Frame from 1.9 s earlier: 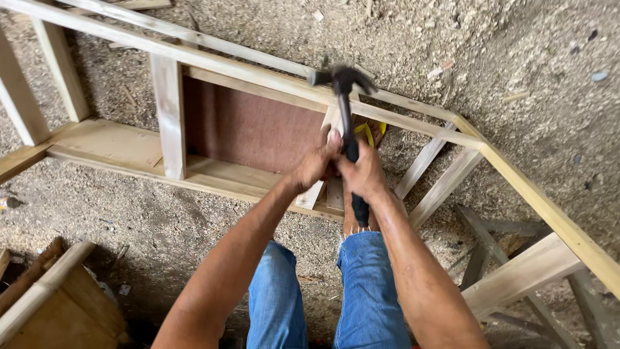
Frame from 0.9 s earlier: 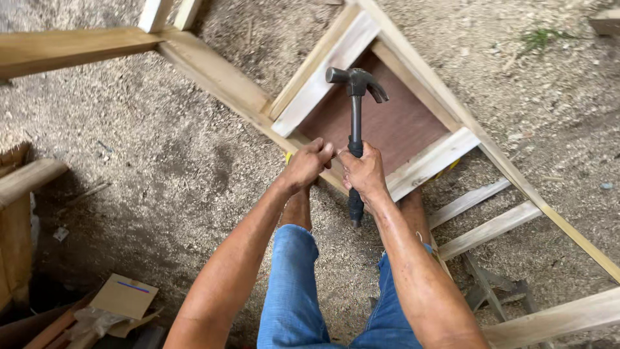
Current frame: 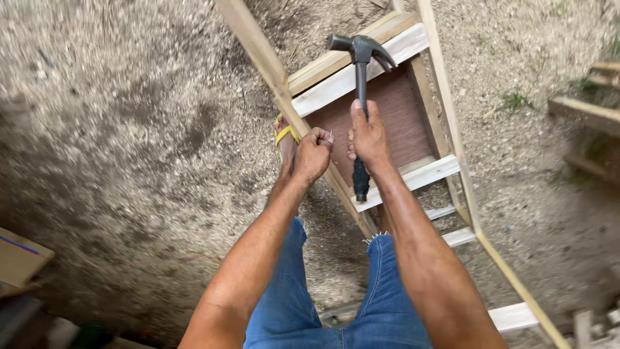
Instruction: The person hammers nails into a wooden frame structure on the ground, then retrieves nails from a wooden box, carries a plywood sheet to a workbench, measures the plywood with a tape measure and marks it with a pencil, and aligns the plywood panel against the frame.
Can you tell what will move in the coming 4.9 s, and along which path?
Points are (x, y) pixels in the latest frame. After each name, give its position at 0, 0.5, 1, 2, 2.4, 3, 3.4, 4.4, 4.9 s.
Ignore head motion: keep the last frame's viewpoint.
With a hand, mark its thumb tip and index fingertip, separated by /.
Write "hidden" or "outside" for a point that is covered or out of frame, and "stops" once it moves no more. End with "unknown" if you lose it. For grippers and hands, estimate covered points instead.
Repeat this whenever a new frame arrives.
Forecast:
claw hammer with black grip: (361, 107) (319, 143) (306, 144) (276, 140) (286, 137) (337, 138) (399, 83) (486, 29) (461, 46)
left hand: (333, 137)/(331, 141) (303, 171)/(306, 170) (301, 188)/(305, 186) (278, 172)/(280, 169) (286, 162)/(288, 164) (289, 151)/(288, 153) (327, 123)/(324, 124) (431, 5)/(433, 7) (415, 24)/(414, 25)
right hand: (355, 101)/(353, 109) (313, 146)/(324, 149) (301, 151)/(308, 138) (266, 145)/(261, 118) (286, 149)/(290, 131) (326, 145)/(340, 132) (381, 90)/(393, 85) (479, 31)/(485, 29) (455, 47)/(460, 45)

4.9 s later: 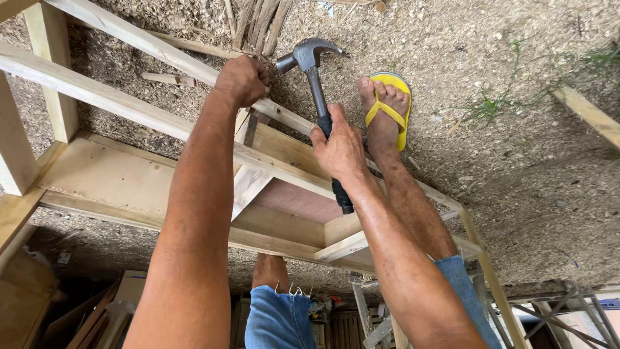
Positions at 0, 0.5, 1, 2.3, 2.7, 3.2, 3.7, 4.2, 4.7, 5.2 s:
claw hammer with black grip: (324, 116) (312, 117) (314, 116) (318, 121) (317, 119) (304, 128) (295, 137) (297, 135) (297, 135) (306, 127)
small metal nail: (270, 72) hidden hidden (265, 94) stops
left hand: (267, 90)/(268, 90) (267, 95)/(268, 89) (270, 95)/(268, 92) (242, 77)/(245, 91) (243, 75)/(256, 103) (252, 88)/(261, 100) (261, 104)/(260, 98) (245, 84)/(258, 105) (239, 76)/(256, 106) (254, 86)/(256, 104)
right hand: (313, 126)/(325, 111) (310, 128)/(318, 112) (318, 134)/(325, 111) (312, 136)/(325, 119) (309, 134)/(322, 117) (274, 167)/(304, 132) (292, 185)/(304, 132) (303, 176)/(304, 132) (304, 175)/(304, 129) (278, 190)/(319, 122)

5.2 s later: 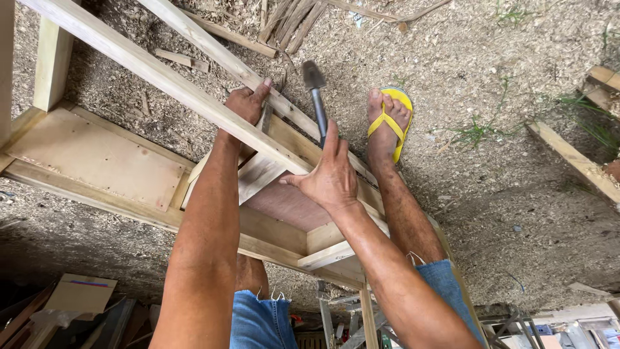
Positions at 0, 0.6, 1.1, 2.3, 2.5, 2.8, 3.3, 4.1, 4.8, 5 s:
claw hammer with black grip: (322, 124) (334, 121) (328, 124) (330, 120) (325, 121) (324, 121) (467, 76) (427, 81) (339, 113) (354, 97)
right hand: (284, 184)/(335, 121) (325, 135)/(338, 122) (323, 136)/(334, 118) (324, 134)/(333, 117) (322, 136)/(334, 118) (322, 139)/(330, 125) (441, 86)/(456, 75) (399, 101)/(419, 92) (334, 122)/(348, 97) (351, 115)/(363, 95)

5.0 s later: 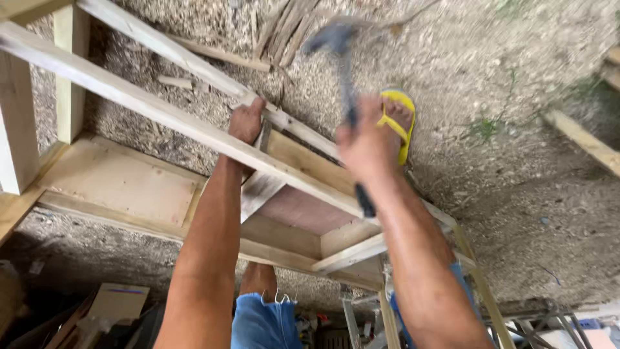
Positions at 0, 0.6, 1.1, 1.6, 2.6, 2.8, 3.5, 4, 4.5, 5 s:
claw hammer with black grip: (349, 107) (382, 96) (316, 139) (336, 139) (337, 112) (332, 125) (345, 125) (340, 132) (333, 138) (334, 139)
left hand: (267, 92)/(267, 107) (266, 91)/(267, 111) (226, 91)/(230, 87) (214, 170)/(191, 136) (306, 106)/(313, 102) (291, 92)/(291, 89) (291, 110)/(287, 105) (290, 113)/(284, 106) stops
right hand: (347, 124)/(357, 104) (364, 112)/(377, 105) (313, 155)/(323, 133) (316, 158)/(320, 154) (316, 123)/(316, 123) (320, 132)/(333, 129) (385, 96)/(388, 65) (338, 149)/(353, 127) (346, 146)/(349, 123) (379, 84)/(392, 64)

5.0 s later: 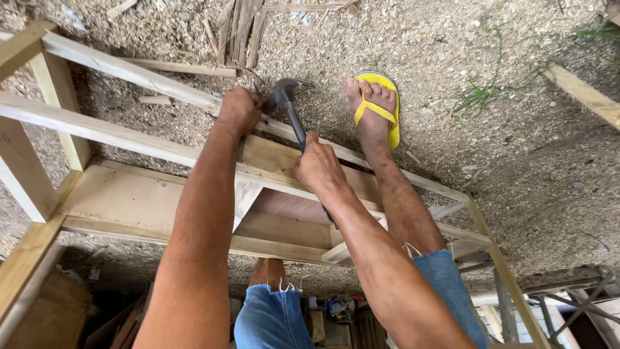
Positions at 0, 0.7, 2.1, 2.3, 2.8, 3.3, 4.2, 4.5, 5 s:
claw hammer with black grip: (300, 136) (366, 94) (385, 99) (311, 138) (321, 122) (343, 100) (301, 137) (299, 163) (250, 224)
left hand: (267, 113)/(264, 110) (250, 122)/(246, 115) (259, 136)/(248, 116) (258, 132)/(251, 111) (259, 125)/(255, 86) (260, 132)/(251, 77) (239, 80)/(232, 71) (205, 150)/(200, 152) (215, 247)/(233, 232)
right hand: (336, 75)/(343, 53) (359, 97)/(372, 86) (348, 114)/(360, 102) (316, 157)/(321, 141) (320, 143)/(332, 122) (323, 126)/(338, 104) (305, 152)/(307, 129) (284, 173)/(296, 161) (248, 236)/(253, 226)

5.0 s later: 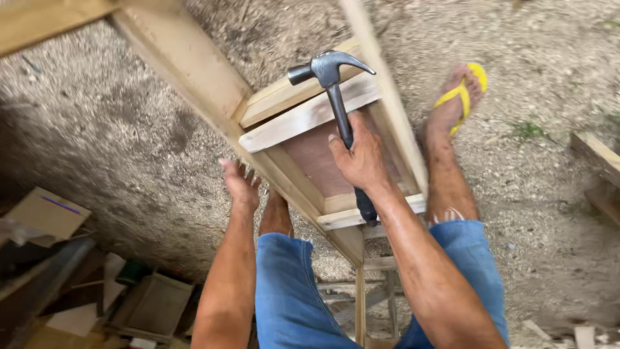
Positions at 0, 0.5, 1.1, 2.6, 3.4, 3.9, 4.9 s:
claw hammer with black grip: (344, 126) (258, 148) (212, 140) outside outside outside outside
left hand: (222, 157)/(239, 155) (288, 151)/(255, 138) (294, 175)/(271, 163) (223, 326)/(235, 317) outside outside outside
right hand: (333, 138)/(344, 131) (256, 160)/(263, 154) (208, 157)/(219, 148) outside/(208, 347) outside outside outside

